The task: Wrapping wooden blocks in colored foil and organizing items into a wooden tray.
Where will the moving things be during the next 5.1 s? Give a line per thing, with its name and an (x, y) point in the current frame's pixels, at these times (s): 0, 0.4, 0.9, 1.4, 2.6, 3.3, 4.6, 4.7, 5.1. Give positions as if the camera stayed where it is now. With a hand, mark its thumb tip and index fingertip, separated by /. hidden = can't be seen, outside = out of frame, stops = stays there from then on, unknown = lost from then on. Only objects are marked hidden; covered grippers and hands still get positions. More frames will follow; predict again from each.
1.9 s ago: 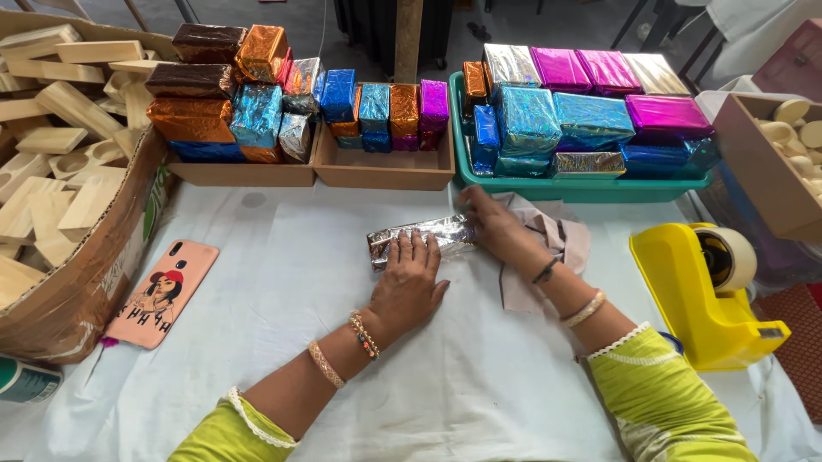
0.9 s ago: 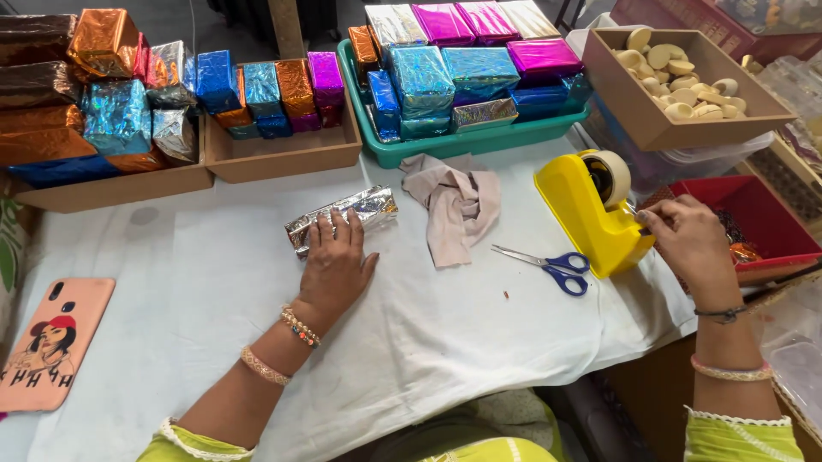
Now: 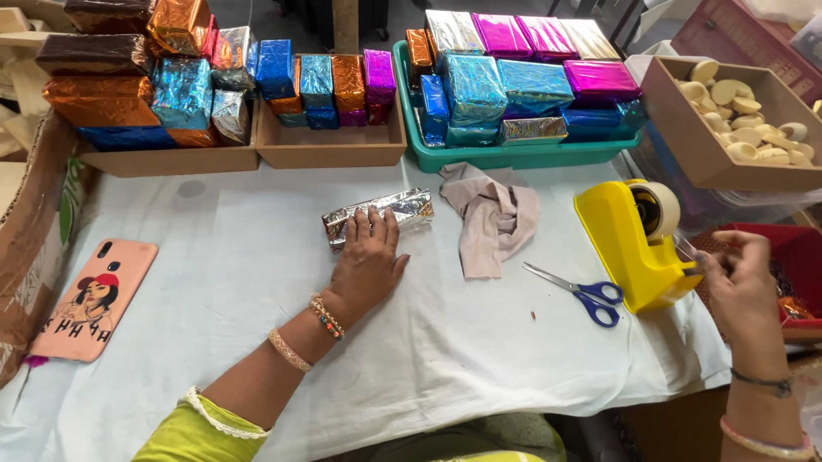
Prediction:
piece of clear tape: (686, 248) (696, 272) (698, 275) (697, 277) hidden hidden hidden hidden (410, 184)
left hand: (405, 256)/(387, 210) (405, 256)/(387, 209) (406, 257)/(388, 210) (406, 257)/(387, 210) (409, 256)/(391, 212) (410, 253)/(391, 209) (410, 253)/(392, 208) (409, 252)/(392, 208) (401, 236)/(385, 199)
right hand: (702, 250)/(705, 249) (705, 268)/(726, 268) (704, 279)/(725, 282) (698, 287)/(719, 289) (385, 204)/(381, 185) (388, 205)/(385, 182) (388, 199)/(393, 182) (389, 192)/(395, 175) (404, 154)/(400, 152)

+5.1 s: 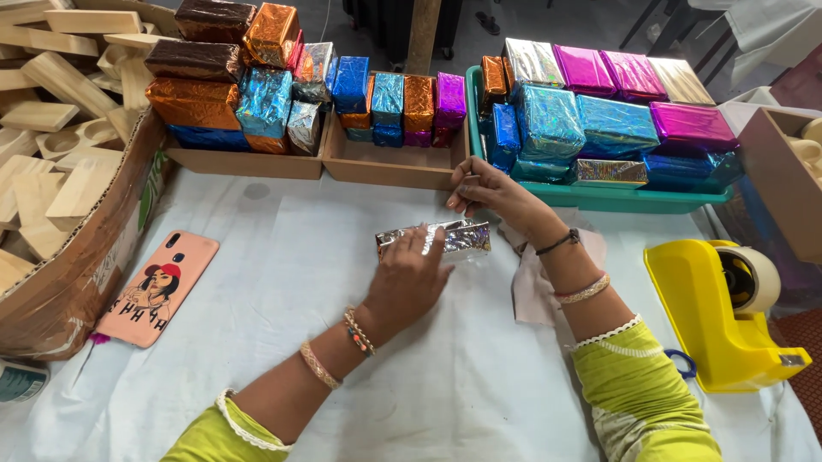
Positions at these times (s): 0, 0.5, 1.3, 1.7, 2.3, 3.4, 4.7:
silver foil-wrapped block: (433, 240) (435, 244) (444, 243) (439, 248) (430, 246) (436, 166) (433, 218)
piece of clear tape: (464, 216) (424, 226) (439, 229) (443, 227) (436, 222) hidden hidden
left hand: (448, 268)/(437, 229) (422, 229)/(419, 227) (433, 238)/(427, 235) (432, 234)/(430, 228) (426, 228)/(424, 216) (436, 197)/(410, 174) (428, 194)/(423, 173)
right hand: (462, 185)/(458, 183) (425, 219)/(420, 208) (451, 231)/(451, 214) (448, 233)/(450, 216) (443, 235)/(446, 216) (446, 178)/(451, 167) (451, 207)/(451, 183)

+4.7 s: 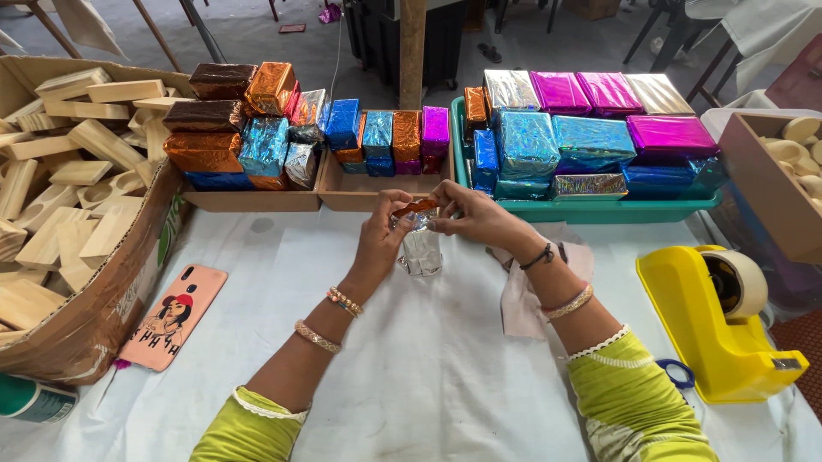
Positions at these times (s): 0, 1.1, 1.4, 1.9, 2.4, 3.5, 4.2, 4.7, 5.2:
left hand: (413, 216)/(407, 197) (416, 221)/(398, 191) (413, 217)/(404, 196) (403, 216)/(396, 204) (410, 227)/(404, 215) (421, 234)/(425, 226) (421, 235)/(423, 225) (421, 236)/(420, 204) (422, 235)/(424, 214)
right hand: (434, 227)/(433, 204) (422, 223)/(432, 209) (418, 226)/(433, 201) (421, 224)/(424, 205) (418, 228)/(423, 205) (429, 212)/(424, 198) (430, 222)/(426, 218) (439, 230)/(432, 221) (446, 209)/(452, 203)

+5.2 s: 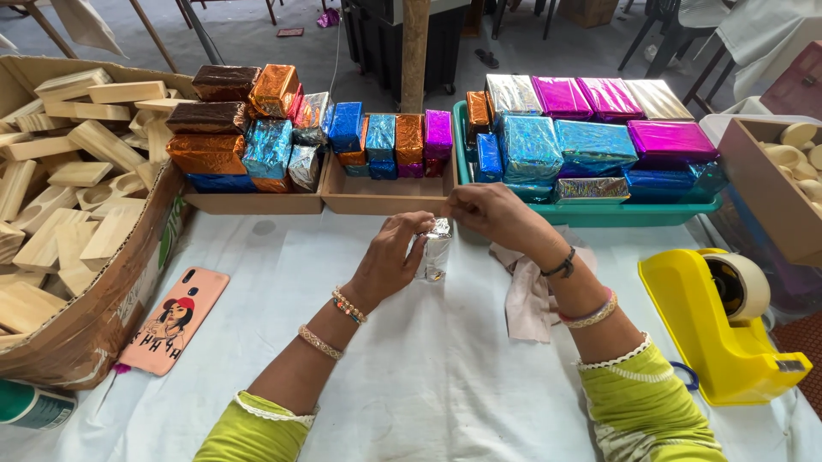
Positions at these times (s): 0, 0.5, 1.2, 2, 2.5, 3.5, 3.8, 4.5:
piece of clear tape: hidden hidden hidden hidden (763, 326) (795, 349) (792, 365) (761, 403)
left hand: (425, 238)/(428, 216) (423, 238)/(429, 221) (424, 245)/(435, 226) (429, 248)/(435, 230) (427, 251)/(435, 234) stops
right hand: (450, 212)/(455, 206) (442, 225)/(444, 218) (453, 218)/(459, 208) (789, 343)/(796, 333) (785, 336)/(795, 335) (816, 346)/outside (819, 366)/outside (775, 400)/(779, 401)

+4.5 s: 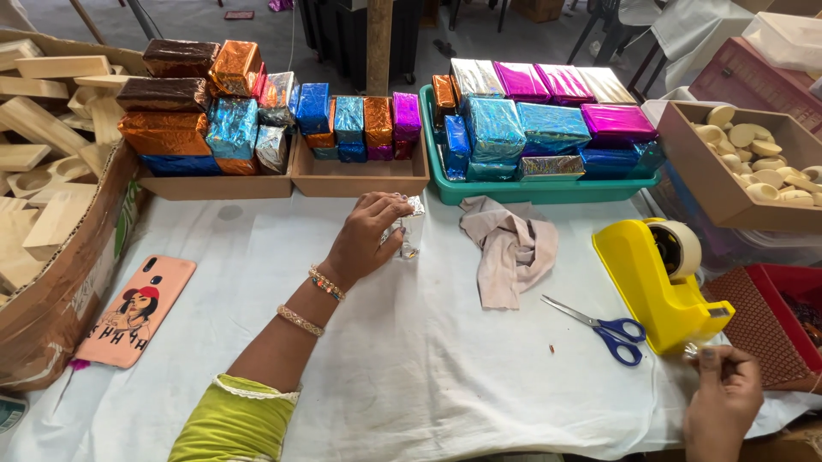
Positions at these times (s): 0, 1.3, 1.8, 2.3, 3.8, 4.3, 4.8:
silver foil-wrapped block: (410, 226) (409, 229) (408, 229) (412, 227) (407, 194) (407, 220) (407, 222)
piece of clear tape: (692, 350) (413, 206) hidden hidden hidden hidden hidden
left hand: (399, 231)/(410, 209) (397, 239)/(415, 211) (394, 237)/(402, 202) (399, 229)/(405, 210) (396, 210)/(388, 195) (412, 216)/(407, 197) (415, 219)/(409, 199)
right hand: (703, 346)/(706, 347) (409, 198)/(422, 194) (408, 200)/(420, 188) (410, 194)/(417, 193) (423, 204)/(420, 161) (424, 209)/(417, 175) (419, 194)/(425, 166)

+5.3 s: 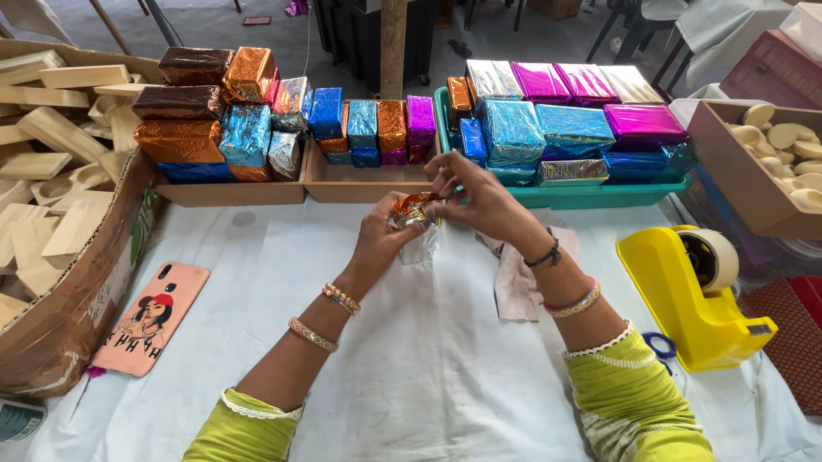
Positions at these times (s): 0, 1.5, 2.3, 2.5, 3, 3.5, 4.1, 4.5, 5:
left hand: (428, 224)/(418, 208) (414, 214)/(402, 206) (409, 226)/(402, 195) (413, 226)/(408, 204) (415, 226)/(409, 207) (412, 218)/(406, 205) (413, 218)/(407, 208) (419, 225)/(407, 209) (412, 216)/(410, 202)
right hand: (425, 214)/(429, 172) (418, 229)/(415, 189) (416, 231)/(414, 190) (418, 233)/(414, 193) (416, 234)/(413, 193) (415, 234)/(413, 193) (415, 225)/(414, 195) (418, 214)/(419, 189) (419, 216)/(421, 184)

